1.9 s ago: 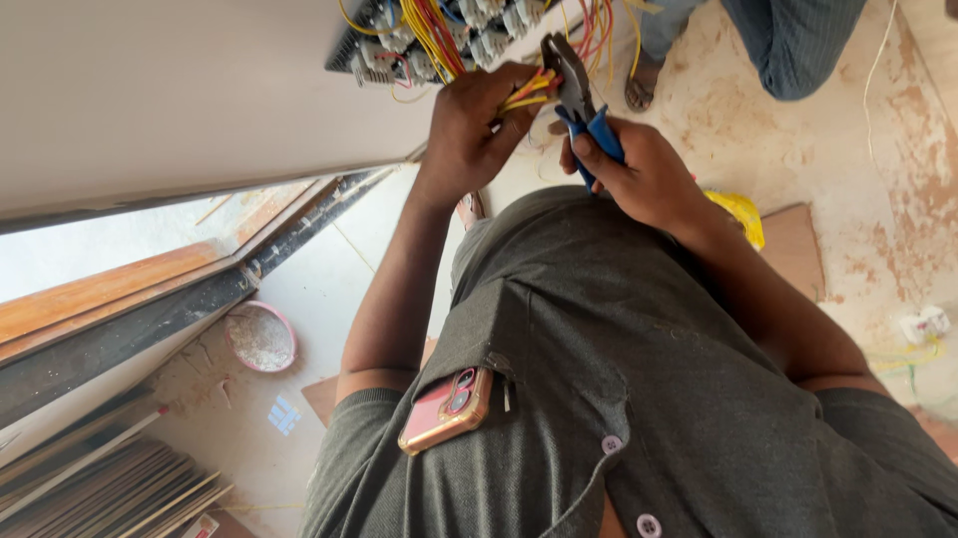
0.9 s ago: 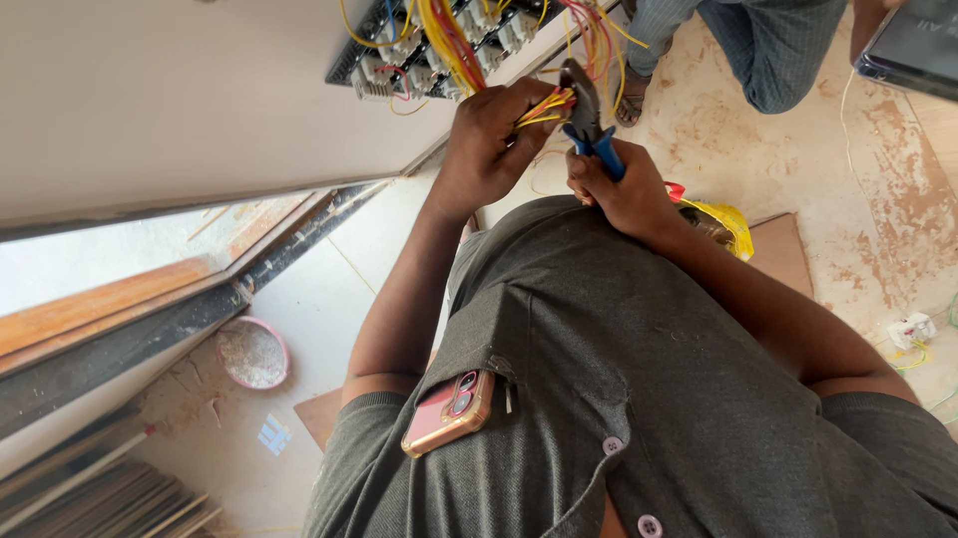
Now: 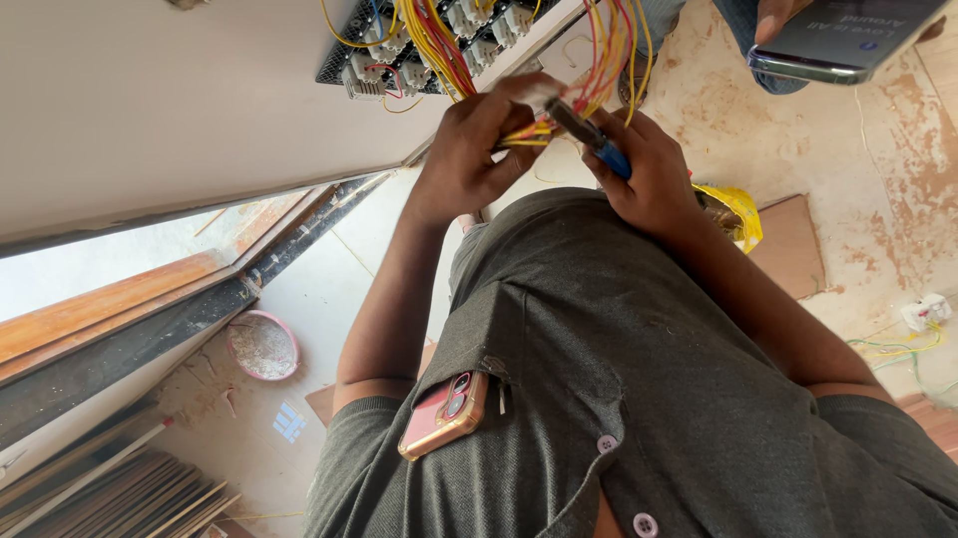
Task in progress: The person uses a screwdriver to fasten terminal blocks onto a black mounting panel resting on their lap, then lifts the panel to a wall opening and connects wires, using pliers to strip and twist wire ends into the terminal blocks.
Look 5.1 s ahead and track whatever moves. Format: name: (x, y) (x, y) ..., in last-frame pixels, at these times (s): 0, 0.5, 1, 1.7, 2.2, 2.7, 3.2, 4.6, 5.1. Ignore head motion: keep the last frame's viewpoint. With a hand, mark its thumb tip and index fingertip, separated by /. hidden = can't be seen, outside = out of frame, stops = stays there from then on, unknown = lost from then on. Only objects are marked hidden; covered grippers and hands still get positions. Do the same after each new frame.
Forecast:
blue-handled pliers: (593, 140) (585, 155) (586, 143) (574, 140) (572, 130) (575, 136) (578, 136) (641, 105) (654, 140)
bundle of red and yellow wires: (452, 72) (451, 84) (417, 90) (429, 57) (443, 83) (453, 92) (443, 89) (397, 81) (404, 73)
left hand: (535, 143)/(544, 86) (536, 172)/(569, 84) (515, 104)/(508, 90) (527, 82)/(519, 60) (535, 123)/(527, 102) (545, 134)/(540, 105) (541, 130)/(538, 102) (507, 126)/(501, 101) (463, 116)/(458, 104)
right hand: (588, 153)/(591, 115) (573, 174)/(573, 170) (571, 164)/(571, 173) (567, 167)/(557, 165) (560, 156)/(561, 157) (559, 155)/(558, 161) (570, 157)/(563, 169) (632, 123)/(602, 132) (640, 146)/(627, 156)

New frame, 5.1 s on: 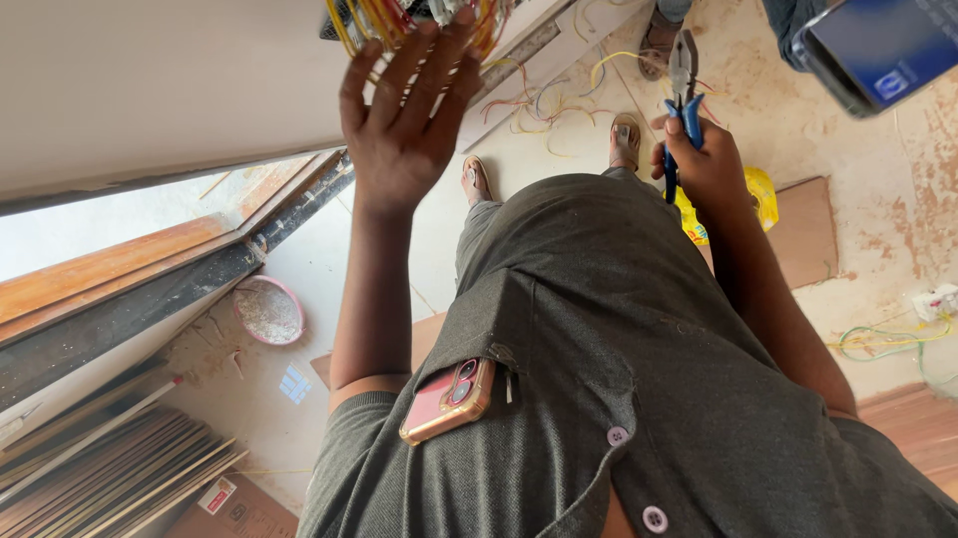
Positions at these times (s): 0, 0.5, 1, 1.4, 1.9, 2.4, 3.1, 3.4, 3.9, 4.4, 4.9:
blue-handled pliers: (683, 111) (634, 101) (610, 91) (599, 81) (593, 16) outside (588, 9) (625, 150) (664, 130) (620, 115) (614, 68)
bundle of red and yellow wires: (412, 24) outside stops
single yellow wire: hidden (446, 71) (465, 63) (458, 58) (456, 33) (440, 27) hidden hidden hidden hidden hidden
single yellow wire: hidden hidden hidden hidden hidden hidden outside (538, 34) (475, 76) (483, 78) (480, 68)
left hand: (475, 77)/(470, 62) (550, 99)/(539, 82) (561, 82)/(559, 59) (565, 64)/(549, 60) (596, 28)/(537, 36) (569, 8)/(537, 22) (493, 46)/outside (568, 103)/(582, 74) (588, 109)/(594, 81) (588, 91)/(583, 82) (615, 76)/(559, 88)
right hand: (666, 117)/(651, 128) (621, 133)/(617, 129) (595, 116)/(602, 63) (590, 103)/(593, 87) (580, 27)/(579, 6) outside (553, 5)/outside (604, 102)/(630, 69) (638, 141)/(629, 132) (598, 129)/(614, 129) (596, 87)/(593, 83)

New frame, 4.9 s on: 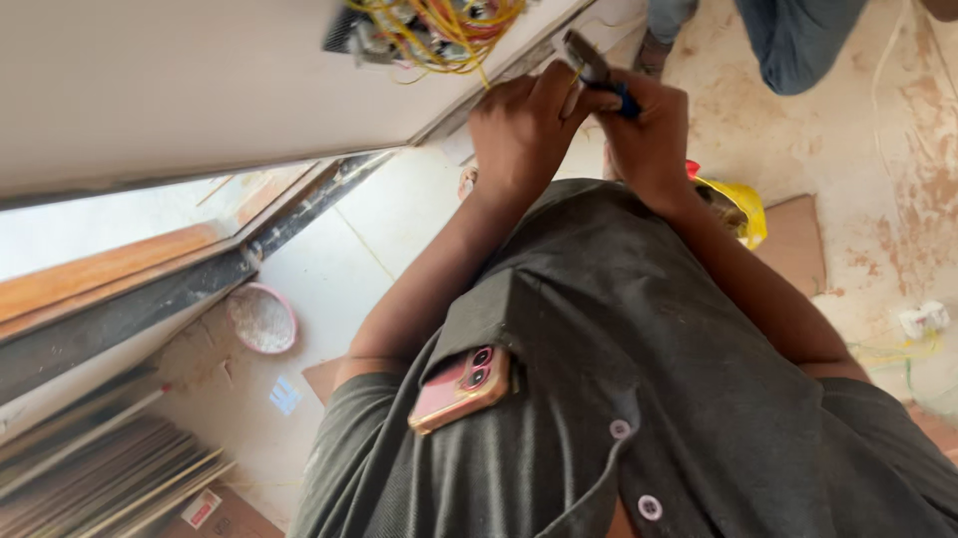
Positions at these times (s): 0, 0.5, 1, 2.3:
blue-handled pliers: (608, 84) outside outside (608, 118)
single yellow wire: (486, 81) (472, 103) hidden hidden
single red wire: hidden hidden outside (482, 88)
left hand: (610, 90)/(559, 101) (596, 108)/(564, 132) (552, 84)/(534, 28) (595, 116)/(570, 94)
right hand: (592, 101)/(589, 97) outside outside (591, 133)/(603, 126)

